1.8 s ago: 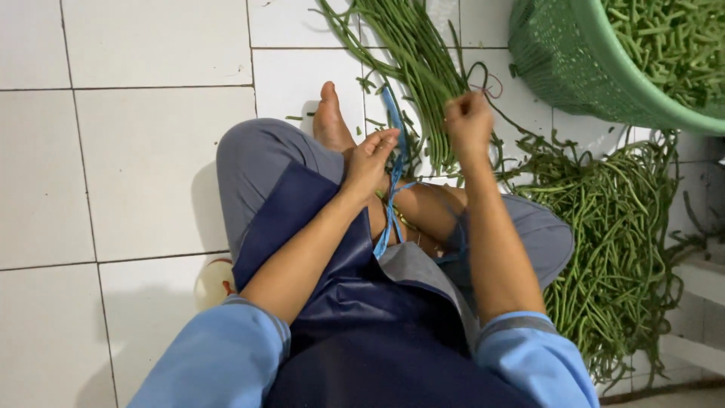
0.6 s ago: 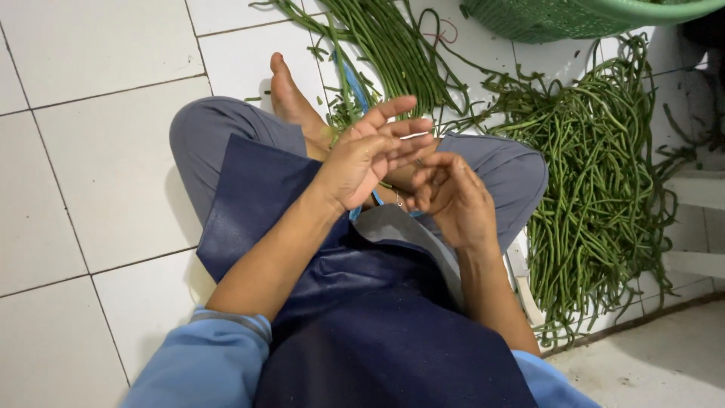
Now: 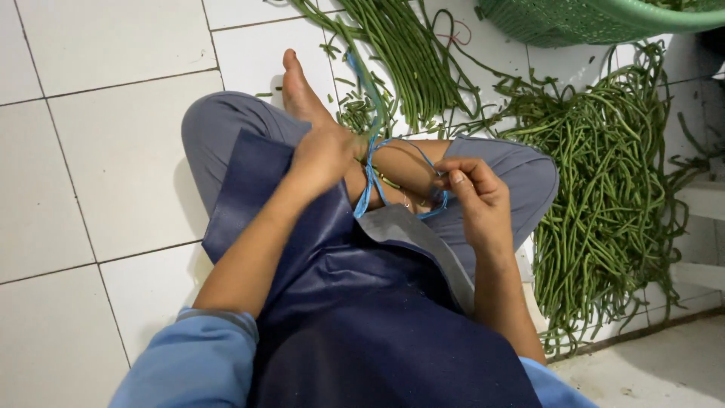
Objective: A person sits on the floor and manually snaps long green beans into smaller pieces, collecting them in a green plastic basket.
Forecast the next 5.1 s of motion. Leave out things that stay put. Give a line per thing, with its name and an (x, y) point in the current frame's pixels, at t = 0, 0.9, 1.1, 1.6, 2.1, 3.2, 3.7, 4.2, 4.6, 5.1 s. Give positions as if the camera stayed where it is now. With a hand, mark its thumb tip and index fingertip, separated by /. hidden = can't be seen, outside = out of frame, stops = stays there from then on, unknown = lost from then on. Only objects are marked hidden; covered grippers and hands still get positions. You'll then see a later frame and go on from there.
long green bean: (372, 96) (364, 84) (378, 101) (393, 114) (372, 90) (343, 69) (365, 98) (340, 92) (353, 65) (307, 59)
left hand: (358, 144)/(353, 142) (394, 102)/(393, 91) (405, 109)/(406, 101) (411, 116)/(414, 107) (396, 100)/(401, 79) (406, 114)/(408, 100) (408, 120)/(411, 104) (408, 118)/(408, 108) (416, 132)/(421, 120) (382, 101)/(383, 87)
right hand: (456, 171)/(448, 163) (455, 168)/(447, 173) (524, 141)/(508, 145) (439, 181)/(431, 182) (566, 143)/(586, 118) (481, 150)/(469, 143) (454, 156)/(442, 164) (487, 120)/(470, 130) (437, 152)/(424, 158) (500, 132)/(486, 137)

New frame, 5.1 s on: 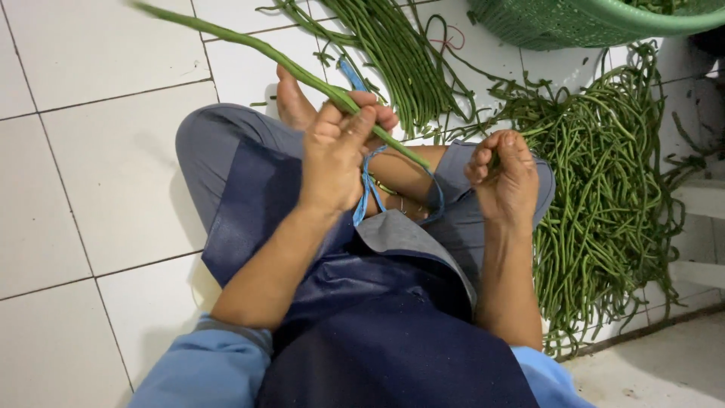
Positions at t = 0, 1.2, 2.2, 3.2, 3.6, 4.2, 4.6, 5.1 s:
long green bean: (300, 73) (355, 72) (333, 87) (370, 89) (375, 117) (395, 125) (404, 138) (399, 134)
left hand: (377, 113)/(378, 99) (409, 140)/(414, 127) (382, 118)/(393, 104) (406, 132)/(415, 121) (396, 123)/(404, 111) (409, 138)/(420, 126) (404, 133)/(411, 122) (405, 131)/(414, 116)
right hand: (496, 138)/(482, 144) (414, 180)/(409, 181) (474, 151)/(461, 153) (438, 163)/(424, 162) (438, 168)/(432, 165) (431, 162)/(419, 159) (444, 158)/(435, 158) (442, 153)/(432, 154)

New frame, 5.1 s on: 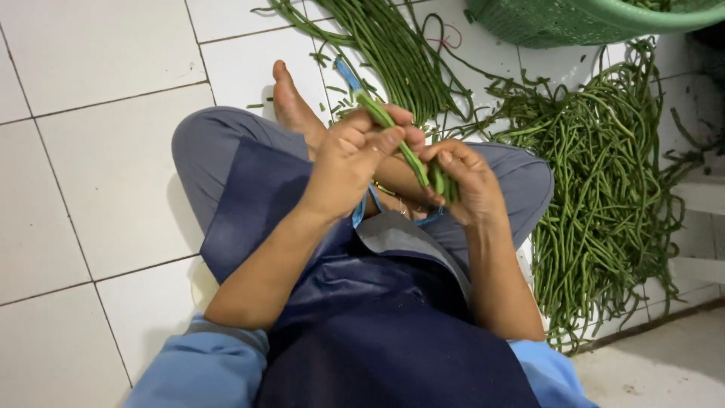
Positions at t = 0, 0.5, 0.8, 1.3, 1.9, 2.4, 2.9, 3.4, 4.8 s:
long green bean: (397, 136) (410, 145) (360, 129) (414, 169) (415, 176) (415, 184) outside hidden hidden
green plastic basket: (598, 19) (598, 19) (598, 19) (598, 19) (598, 19) (598, 19) (598, 19) outside outside
left hand: (402, 133)/(411, 118) (408, 138)/(413, 127) (365, 122)/(376, 112) (419, 147)/(427, 147) (389, 131)/(405, 129) (417, 171)/(427, 145) (306, 63)/(313, 46) (314, 69)/(317, 56) (317, 71)/(311, 59)
right hand: (440, 155)/(430, 155) (437, 160)/(429, 160) (476, 138)/(463, 138) (410, 181)/(406, 168) (419, 157)/(411, 154) (423, 152)/(408, 149) outside outside (423, 86)/(431, 51)

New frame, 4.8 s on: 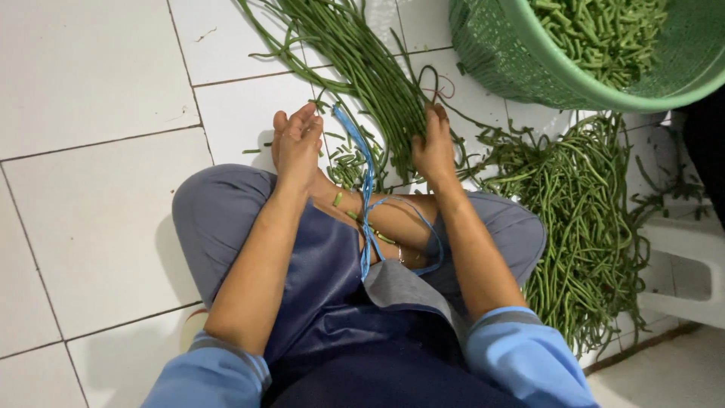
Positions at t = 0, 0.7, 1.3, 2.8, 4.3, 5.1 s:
left hand: (316, 123)/(309, 109) (326, 125)/(319, 111) (410, 207)/(412, 199) (364, 142)/(364, 134) (360, 145)/(361, 139) (365, 148)/(366, 145)
right hand: (418, 136)/(427, 104) (396, 153)/(407, 148) (399, 160)/(406, 152) (419, 177)/(414, 167) (429, 166)/(420, 167) (435, 164)/(426, 166)

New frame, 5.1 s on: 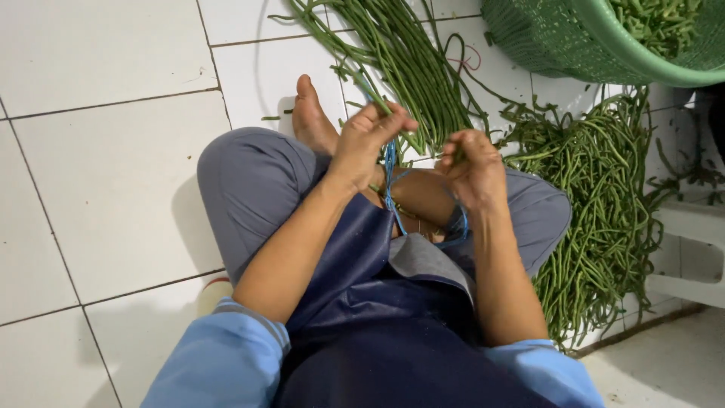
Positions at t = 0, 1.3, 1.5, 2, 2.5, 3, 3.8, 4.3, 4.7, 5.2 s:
long green bean: (372, 93) (381, 102) (397, 110) (363, 85) (399, 114) (362, 81) (398, 117) (392, 113) (379, 106) (401, 123)
left hand: (400, 111)/(401, 108) (404, 113)/(411, 122) (420, 125)/(417, 140) (405, 111)/(413, 119) (413, 120)/(417, 129) (415, 121)/(413, 137) (414, 124)/(412, 135) (410, 119)/(412, 132) (407, 113)/(414, 118) (421, 130)/(427, 139)
right hand: (466, 133)/(456, 135) (450, 135)/(441, 136) (417, 145)/(411, 149) (451, 125)/(445, 129) (411, 156)/(411, 159) (422, 144)/(412, 150) (409, 149)/(408, 150) (438, 133)/(431, 134) (424, 142)/(424, 140) (418, 149)/(416, 144)

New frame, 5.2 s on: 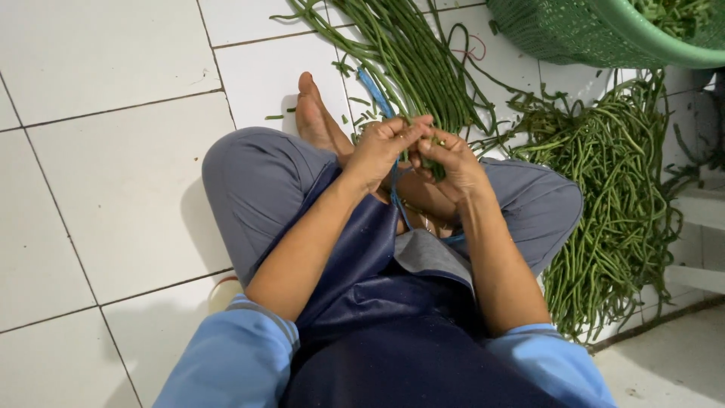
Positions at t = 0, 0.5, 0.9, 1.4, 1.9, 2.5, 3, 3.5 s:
long green bean: (403, 119) (405, 117) (390, 105) (409, 124) (388, 107) (407, 128) (434, 146) (438, 153)
left hand: (424, 125)/(430, 135) (420, 119)/(422, 134) (411, 109)/(419, 115) (425, 125)/(426, 139) (408, 107)/(418, 115) (416, 115)/(420, 122) (415, 109)/(416, 125) (409, 110)/(412, 108)
right hand: (422, 145)/(420, 140) (433, 140)/(429, 136) (430, 141)/(428, 139) (418, 144)/(418, 138) (460, 118)/(455, 121) (413, 148)/(414, 144) (428, 135)/(426, 131) (427, 137)/(427, 135)

